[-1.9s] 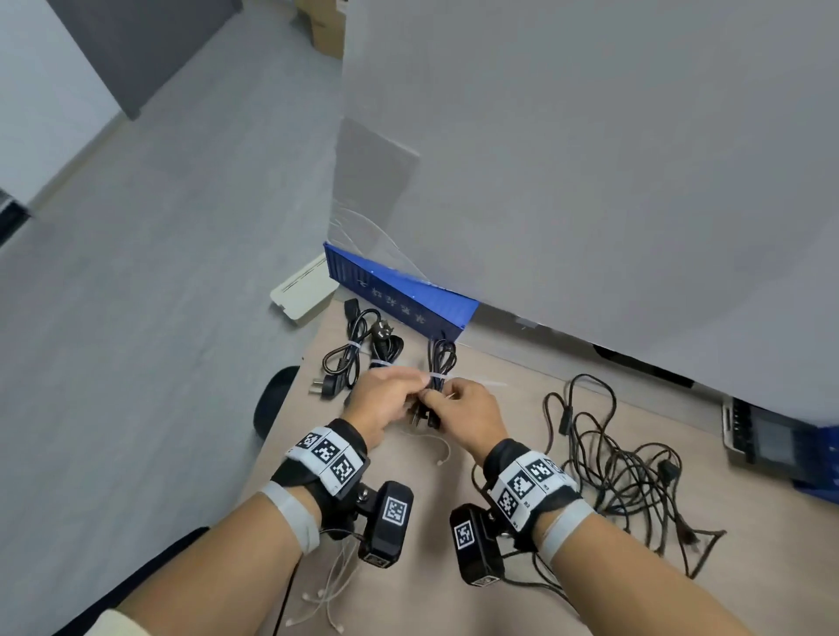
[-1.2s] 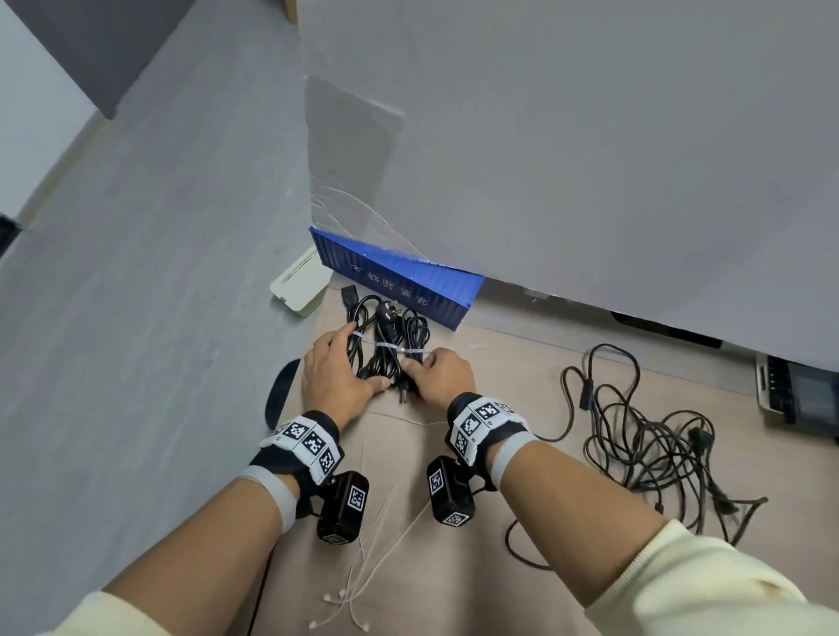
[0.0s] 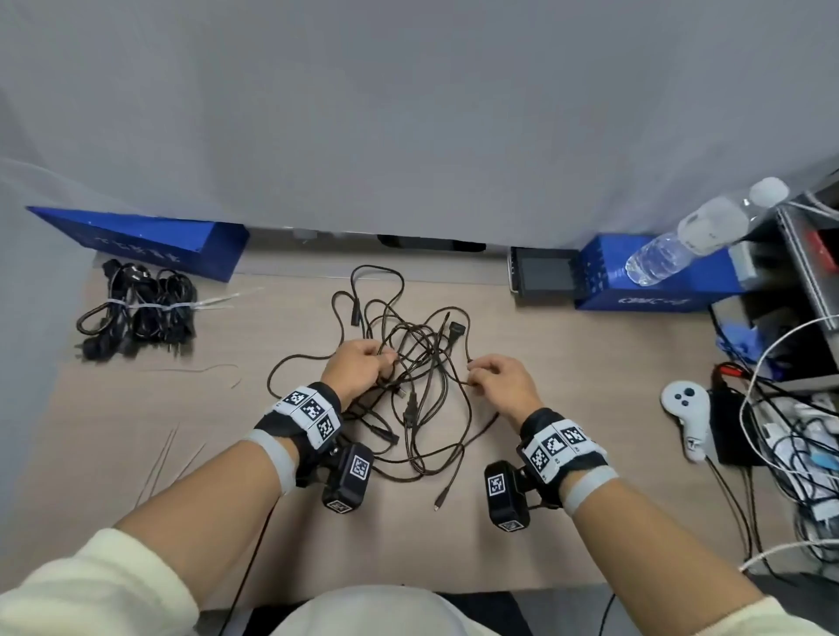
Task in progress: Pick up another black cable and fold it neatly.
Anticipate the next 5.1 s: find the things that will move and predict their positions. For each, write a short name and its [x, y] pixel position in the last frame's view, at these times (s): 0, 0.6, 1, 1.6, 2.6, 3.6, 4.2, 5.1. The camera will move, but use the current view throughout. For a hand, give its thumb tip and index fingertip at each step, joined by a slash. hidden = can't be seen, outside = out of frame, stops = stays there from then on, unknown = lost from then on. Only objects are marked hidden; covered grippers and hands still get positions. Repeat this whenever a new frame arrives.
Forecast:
black power cable with two-pin plug: [409, 365] [412, 381] [420, 407] [372, 404] [264, 365] [288, 421] [316, 418] [268, 397]
long thin black cable: [419, 420] [416, 424] [420, 438] [378, 483] [409, 480] hidden hidden hidden
left hand: [392, 356]/[394, 358] [394, 369]/[416, 336] [425, 360]/[424, 360] [350, 327]/[380, 341] [112, 236]/[149, 270] [297, 375]/[291, 389] [318, 384]/[309, 431] [225, 314]/[249, 354]
right hand: [470, 376]/[462, 373] [427, 384]/[438, 396] [464, 364]/[448, 383] [416, 353]/[404, 378] [447, 400]/[458, 414] [319, 430]/[318, 451] [359, 379]/[366, 397] [347, 414]/[356, 441]

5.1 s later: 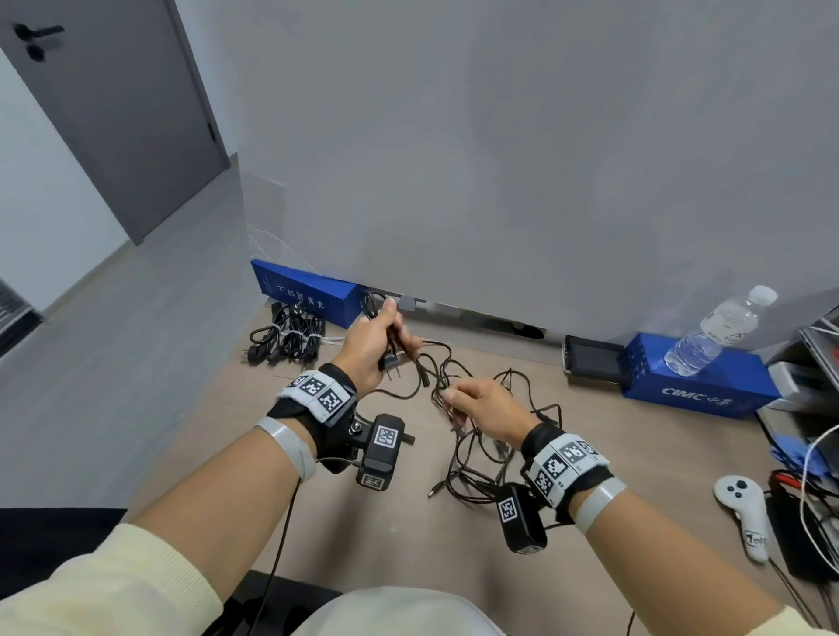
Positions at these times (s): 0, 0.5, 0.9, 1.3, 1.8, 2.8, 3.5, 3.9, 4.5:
black power cable with two-pin plug: [404, 354] [411, 354] [445, 356] [423, 300] [417, 320] [425, 350] [413, 357] [431, 362] [422, 339]
left hand: [393, 300]/[402, 322] [415, 319]/[419, 343] [466, 359]/[452, 377] [443, 273]/[448, 292] [429, 314]/[432, 333] [457, 340]/[467, 349] [445, 361]/[431, 362] [461, 365]/[452, 385] [458, 342]/[458, 352]
right hand: [444, 388]/[446, 411] [452, 375]/[452, 389] [464, 350]/[468, 354] [477, 380]/[481, 389] [549, 302]/[531, 311] [454, 353]/[447, 386] [454, 384]/[460, 384] [463, 362]/[471, 363] [440, 368]/[436, 380]

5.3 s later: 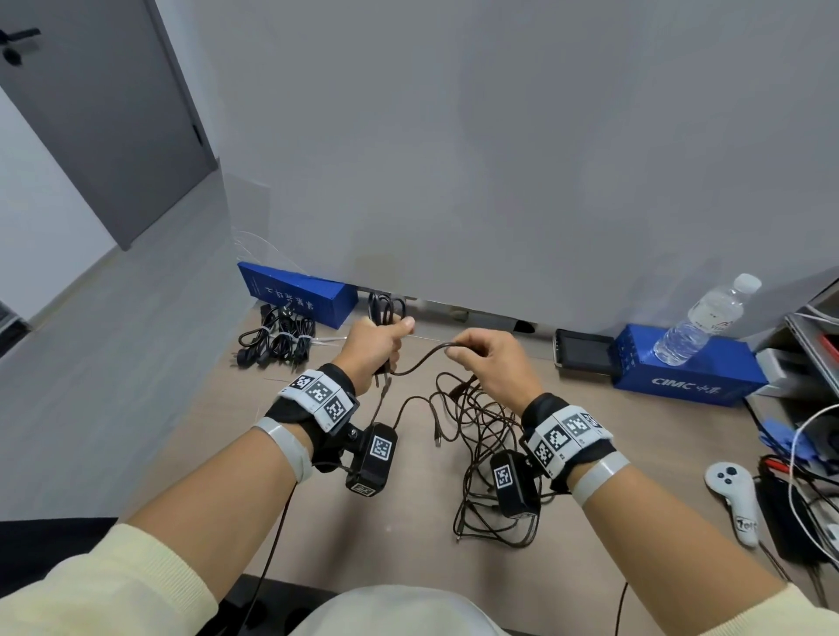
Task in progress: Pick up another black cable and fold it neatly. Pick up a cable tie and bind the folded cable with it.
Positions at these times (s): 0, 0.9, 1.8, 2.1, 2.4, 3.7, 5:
black power cable with two-pin plug: [385, 327] [401, 332] [391, 355] [381, 375] [357, 389] [219, 429] [360, 391]
left hand: [411, 321]/[411, 331] [436, 328]/[436, 327] [428, 360]/[420, 371] [416, 399]/[406, 401] [386, 413]/[382, 409] [236, 444]/[224, 443] [385, 412]/[374, 415]
right hand: [449, 349]/[449, 354] [443, 364]/[437, 380] [415, 370]/[416, 370] [390, 380]/[398, 372] [374, 383]/[364, 373] [309, 385]/[312, 381] [389, 387]/[393, 394]

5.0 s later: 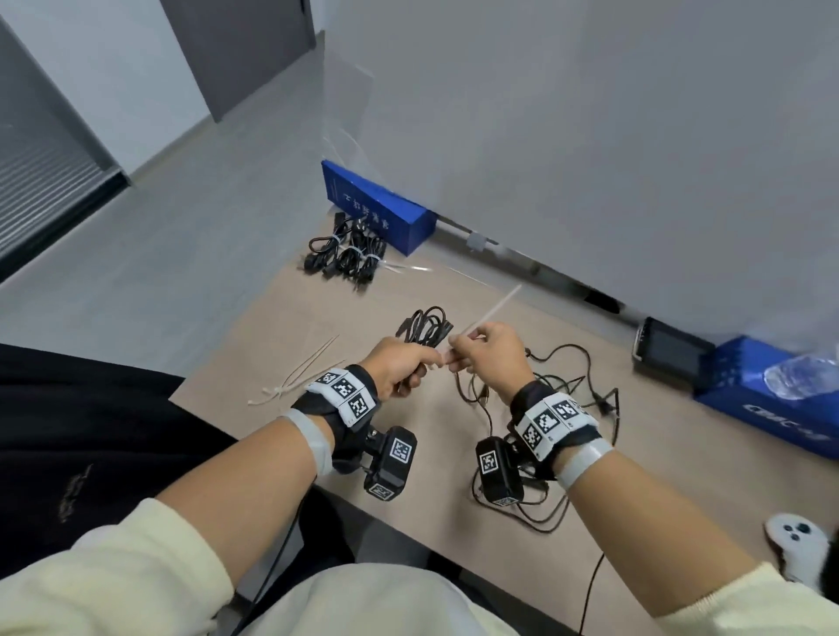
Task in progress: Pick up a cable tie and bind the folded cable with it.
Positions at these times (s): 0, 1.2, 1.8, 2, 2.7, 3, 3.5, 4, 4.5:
black power cable with two-pin plug: [423, 334] [463, 316] [424, 300] [420, 303] [424, 323] [423, 328] [420, 331] [419, 339] [416, 345]
white cable tie: [481, 319] [439, 291] [436, 319] [426, 303] [427, 320] [429, 323] [425, 328] [427, 334] [425, 339]
left hand: [445, 362]/[433, 363] [476, 354]/[471, 346] [430, 333]/[445, 324] [426, 337]/[438, 328] [432, 350]/[449, 349] [435, 351]/[449, 359] [431, 357]/[446, 367] [432, 365]/[446, 379] [420, 370]/[433, 385]
right hand: [454, 338]/[456, 346] [477, 322]/[458, 318] [467, 325]/[462, 323] [461, 303]/[451, 304] [441, 316]/[432, 309] [436, 332]/[427, 314] [431, 339]/[419, 313] [431, 348]/[416, 322] [425, 347]/[414, 327]

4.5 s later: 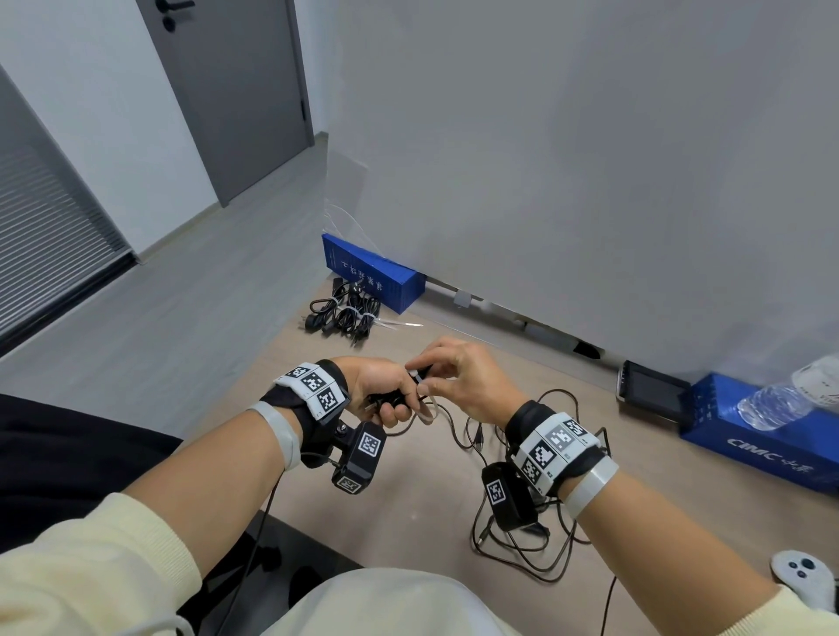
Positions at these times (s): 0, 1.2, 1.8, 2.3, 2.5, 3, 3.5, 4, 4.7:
black power cable with two-pin plug: [410, 384] [417, 384] [415, 393] [420, 393] [416, 376] [418, 353] [446, 342] [440, 362] [386, 307]
white cable tie: [418, 378] [431, 383] [426, 380] [424, 385] [420, 376] [424, 362] [463, 363] [439, 373] [388, 321]
left hand: [415, 409]/[427, 422] [442, 418]/[425, 414] [436, 414]/[421, 418] [435, 412]/[426, 423] [429, 397]/[427, 406] [424, 385]/[419, 378] [466, 363]/[449, 362] [458, 366]/[451, 385] [395, 315]/[384, 315]
right hand: [418, 385]/[408, 367] [424, 362]/[426, 361] [423, 368]/[425, 367] [425, 376]/[430, 378] [426, 373]/[435, 372] [440, 373]/[444, 375] [467, 377]/[475, 388] [456, 385]/[458, 397] [398, 329]/[397, 331]

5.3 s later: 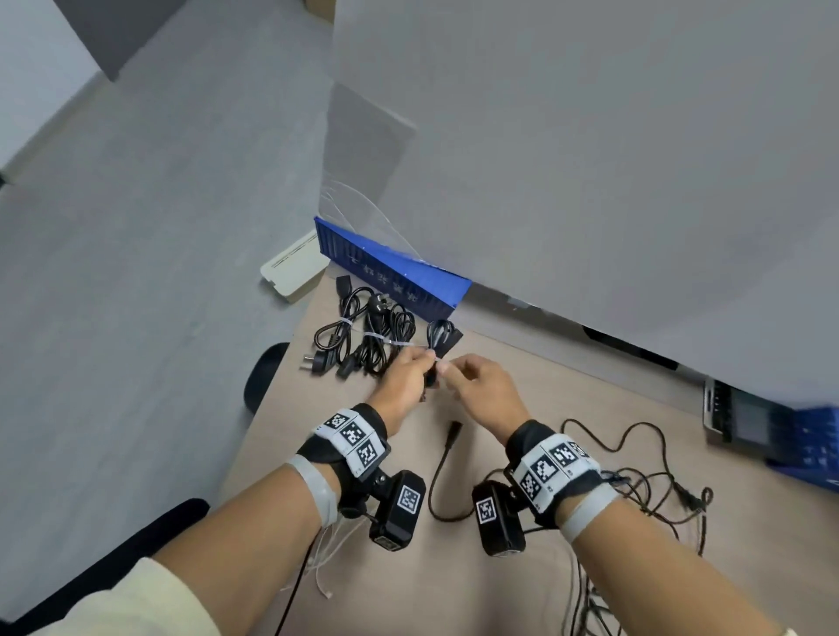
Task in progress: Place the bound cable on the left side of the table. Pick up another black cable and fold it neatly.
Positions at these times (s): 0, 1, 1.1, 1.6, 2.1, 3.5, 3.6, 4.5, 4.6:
black power cable with two-pin plug: [439, 345] [417, 351] stops
white cable tie: [437, 355] [418, 354] [418, 354] [418, 354] [418, 354] [418, 354] [418, 354] hidden hidden
long thin black cable: [629, 498] [629, 498] [622, 499] [639, 525] [715, 578] outside outside outside outside
left hand: [429, 352]/[435, 353] [355, 367]/[345, 314] [357, 363]/[353, 324] [460, 495]/[457, 485] [571, 493]/[521, 484] [631, 527]/[637, 546] [637, 536]/[648, 546] [687, 458]/[683, 477] [678, 452]/[678, 483]
right hand: [439, 365]/[446, 376] [436, 384]/[435, 381] [459, 413]/[454, 410] [513, 499]/[515, 497] [595, 506]/[586, 521] [683, 511]/[666, 508] [676, 505]/[680, 532] [672, 553]/[664, 575] [665, 558]/[658, 583]

